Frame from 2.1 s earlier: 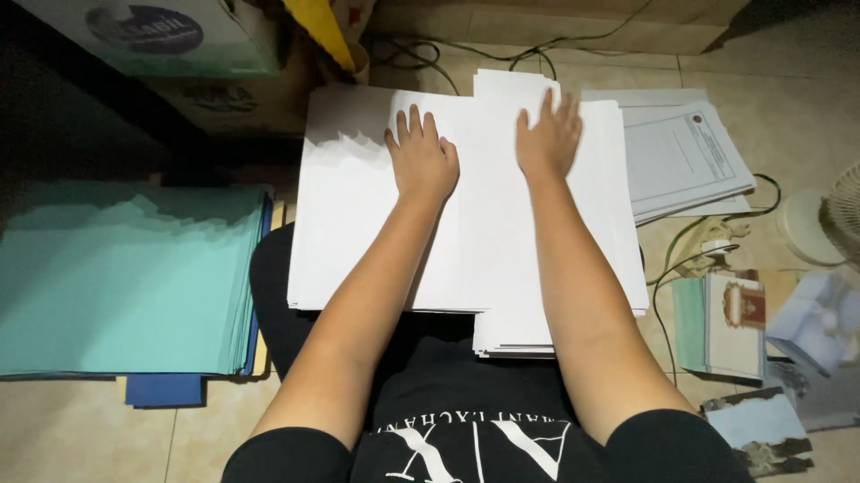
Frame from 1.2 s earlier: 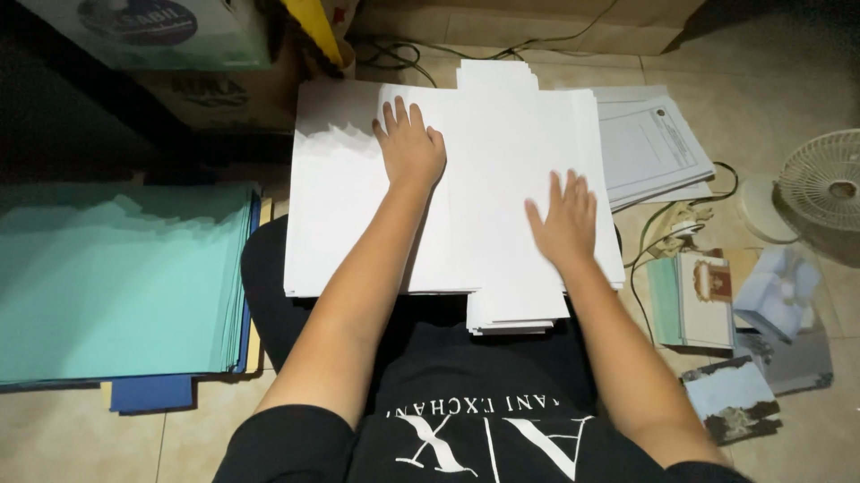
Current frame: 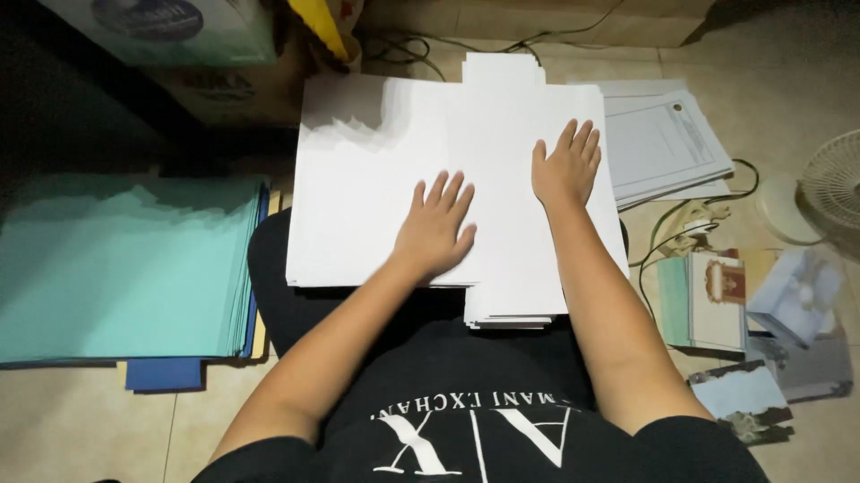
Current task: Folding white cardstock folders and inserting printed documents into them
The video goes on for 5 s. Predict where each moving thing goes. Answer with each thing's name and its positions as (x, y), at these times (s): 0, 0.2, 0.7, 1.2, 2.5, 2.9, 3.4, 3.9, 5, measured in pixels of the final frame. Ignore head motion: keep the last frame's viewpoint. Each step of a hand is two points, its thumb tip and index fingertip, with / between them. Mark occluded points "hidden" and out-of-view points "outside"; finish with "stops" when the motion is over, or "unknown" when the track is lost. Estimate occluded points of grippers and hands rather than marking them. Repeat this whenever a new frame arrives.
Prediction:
white printed cardstock folder: (656, 145) (656, 145) (656, 145) (656, 145) (660, 149) (661, 147) (668, 161) stops
stack of folded printed folders: (658, 153) (658, 153) (658, 153) (658, 153) (666, 154) (666, 153) (676, 162) (681, 155) (691, 149)
left hand: (473, 231)/(468, 192) (475, 241)/(469, 199) (491, 124)/(463, 87) (483, 166)/(461, 129) (491, 164)/(472, 135) (488, 168)/(476, 136) stops
right hand: (540, 144)/(572, 128) (537, 144)/(568, 127) (544, 153)/(577, 130) (540, 149)/(570, 126) (655, 183)/(645, 202) (653, 183)/(645, 183) (635, 196)/(646, 199) (613, 199)/(627, 192) (623, 186)/(622, 182)

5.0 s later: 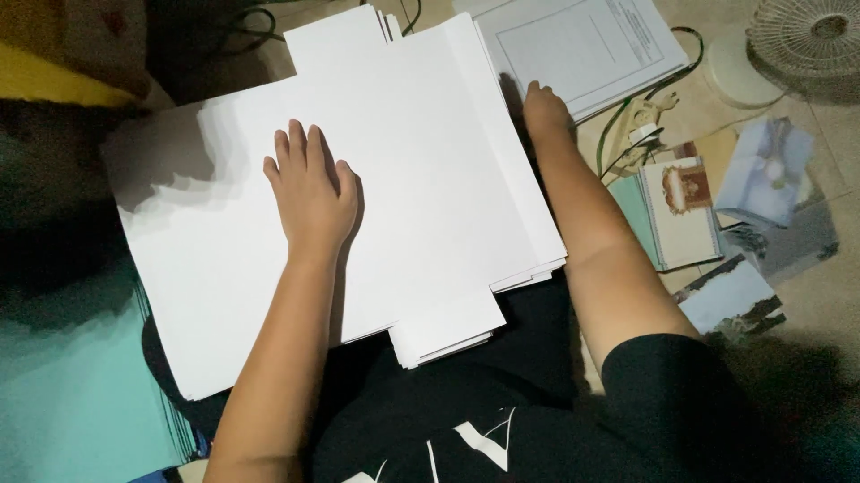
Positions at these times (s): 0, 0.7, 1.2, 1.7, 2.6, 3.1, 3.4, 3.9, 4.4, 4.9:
white printed cardstock folder: (580, 54) (582, 54) (588, 54) (580, 57) (388, 196) (394, 196) (393, 195) (390, 199) (307, 235) (311, 214)
left hand: (339, 167)/(314, 133) (341, 167)/(314, 132) (339, 166)/(313, 131) (336, 164)/(311, 131) (345, 221)/(316, 173) (354, 230)/(324, 172) (354, 232)/(324, 173) (356, 229)/(328, 172) (316, 229)/(310, 180) (251, 187)/(226, 164)
right hand: (536, 102)/(535, 95) (539, 99)/(536, 89) (543, 107)/(544, 108) (569, 125)/(570, 127) (521, 218)/(524, 167) (522, 222)/(526, 173) (522, 220)/(528, 174) (544, 153)/(501, 135) (353, 249)/(342, 206) (338, 256)/(336, 208)

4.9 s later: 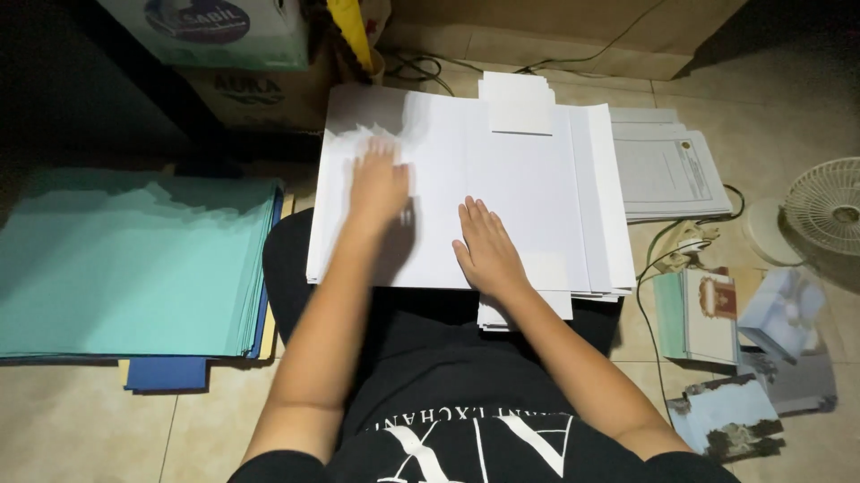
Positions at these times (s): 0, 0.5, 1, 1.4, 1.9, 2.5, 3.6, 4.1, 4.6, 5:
left hand: (407, 166)/(392, 146) (432, 173)/(436, 148) (433, 168)/(435, 144) (429, 165)/(433, 138) (432, 169)/(433, 144) (472, 220)/(470, 189) (473, 167)/(468, 142) (472, 172)/(463, 141) (472, 169)/(464, 142) (471, 164)/(463, 138)
right hand: (454, 239)/(461, 206) (450, 154)/(463, 125) (449, 198)/(464, 166) (448, 173)/(466, 143) (460, 173)/(475, 145) (507, 186)/(520, 162) (568, 204)/(590, 186) (565, 133)/(579, 110) (552, 205)/(573, 170) (542, 291)/(557, 216)

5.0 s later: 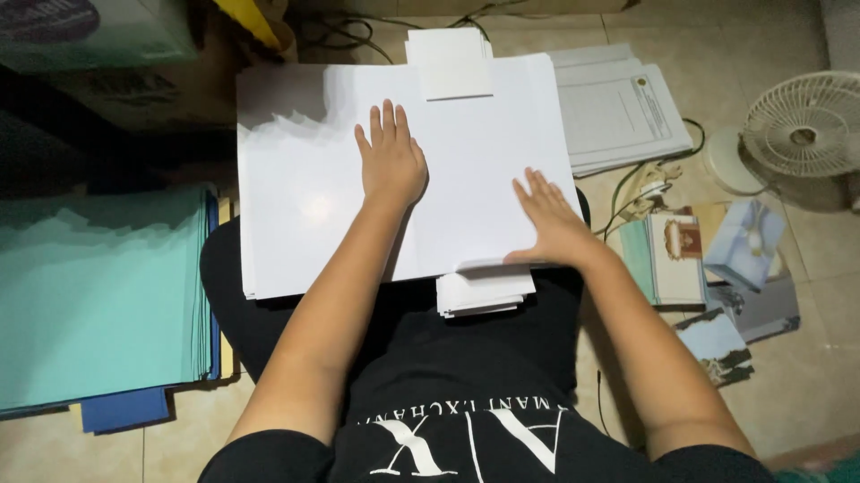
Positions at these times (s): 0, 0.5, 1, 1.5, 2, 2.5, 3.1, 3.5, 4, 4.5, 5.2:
white printed cardstock folder: (622, 118) (622, 118) (622, 118) (622, 118) (622, 118) (622, 118) (622, 118) (622, 118) (622, 118) (636, 111) (618, 93)
left hand: (411, 140)/(400, 111) (412, 142)/(397, 109) (410, 151)/(396, 114) (410, 149)/(394, 111) (402, 139)/(391, 111) (413, 140)/(406, 113) (434, 136)/(417, 99) stops
right hand: (506, 265)/(513, 182) (452, 249)/(468, 196) (450, 106)/(485, 87) (421, 73)/(443, 47) (516, 164)/(539, 136) (501, 114)/(528, 90) (500, 96)/(527, 68) (507, 154)/(533, 129) (536, 169)/(552, 132) (580, 152)/(589, 143) (626, 134)/(626, 130)

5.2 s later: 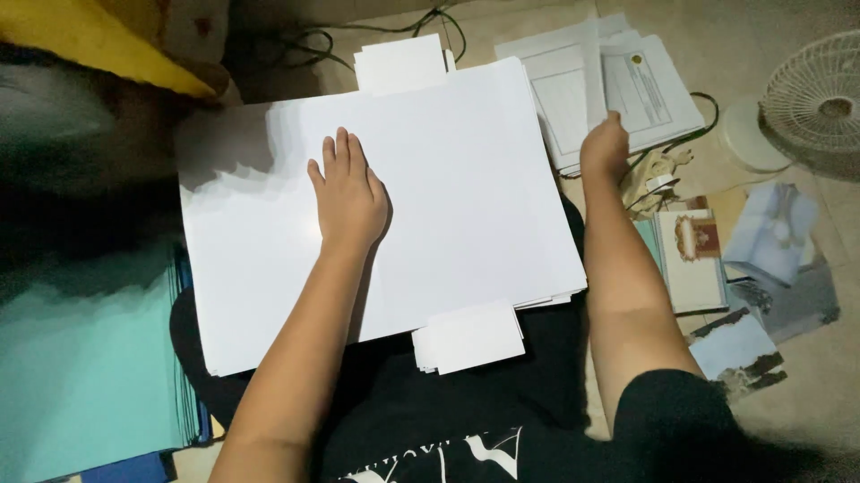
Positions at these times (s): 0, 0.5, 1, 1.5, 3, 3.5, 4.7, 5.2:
white printed cardstock folder: (591, 81) (479, 108) (426, 168) (460, 195) (401, 193) (364, 216) (358, 216) (356, 205)
left hand: (368, 172)/(354, 140) (324, 161)/(352, 133) (353, 175)/(309, 119) (380, 222)/(358, 174) (340, 208)/(355, 179) (156, 206)/(170, 189) (306, 186)/(297, 153) (304, 180)/(292, 148)
right hand: (605, 125)/(605, 120) (560, 233)/(537, 222) (531, 212)/(539, 182) (543, 200)/(543, 173) (438, 259)/(410, 229) (376, 274)/(368, 229) (344, 218)/(351, 174) (328, 163)/(337, 123)

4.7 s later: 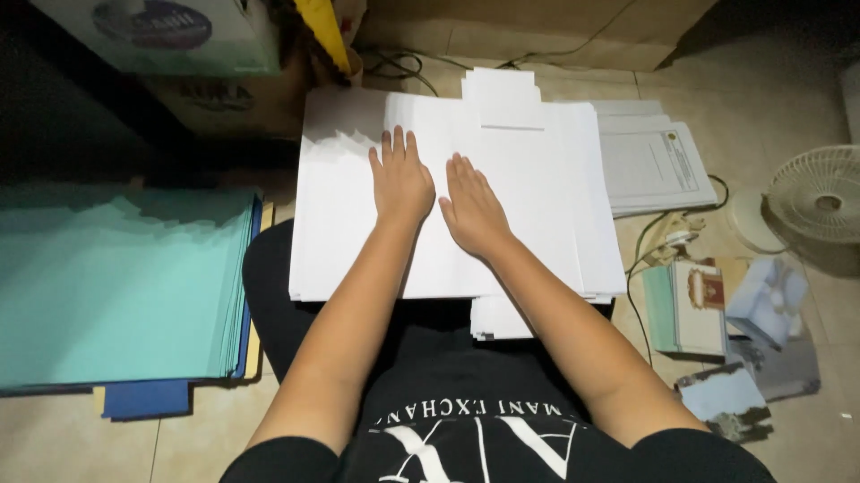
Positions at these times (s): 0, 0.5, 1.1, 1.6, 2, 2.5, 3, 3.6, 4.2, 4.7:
left hand: (414, 163)/(410, 136) (412, 158)/(406, 132) (427, 170)/(412, 143) (459, 211)/(458, 180) (462, 147)/(449, 120) (463, 177)/(455, 149) stops
right hand: (442, 195)/(452, 163) (434, 150)/(445, 121) (493, 182)/(505, 155) (493, 184)/(505, 158) (494, 187)/(507, 160) (537, 192)/(559, 169) (591, 253)/(579, 219) (545, 148)/(563, 125) (558, 222)/(572, 195) (549, 139)/(564, 117)

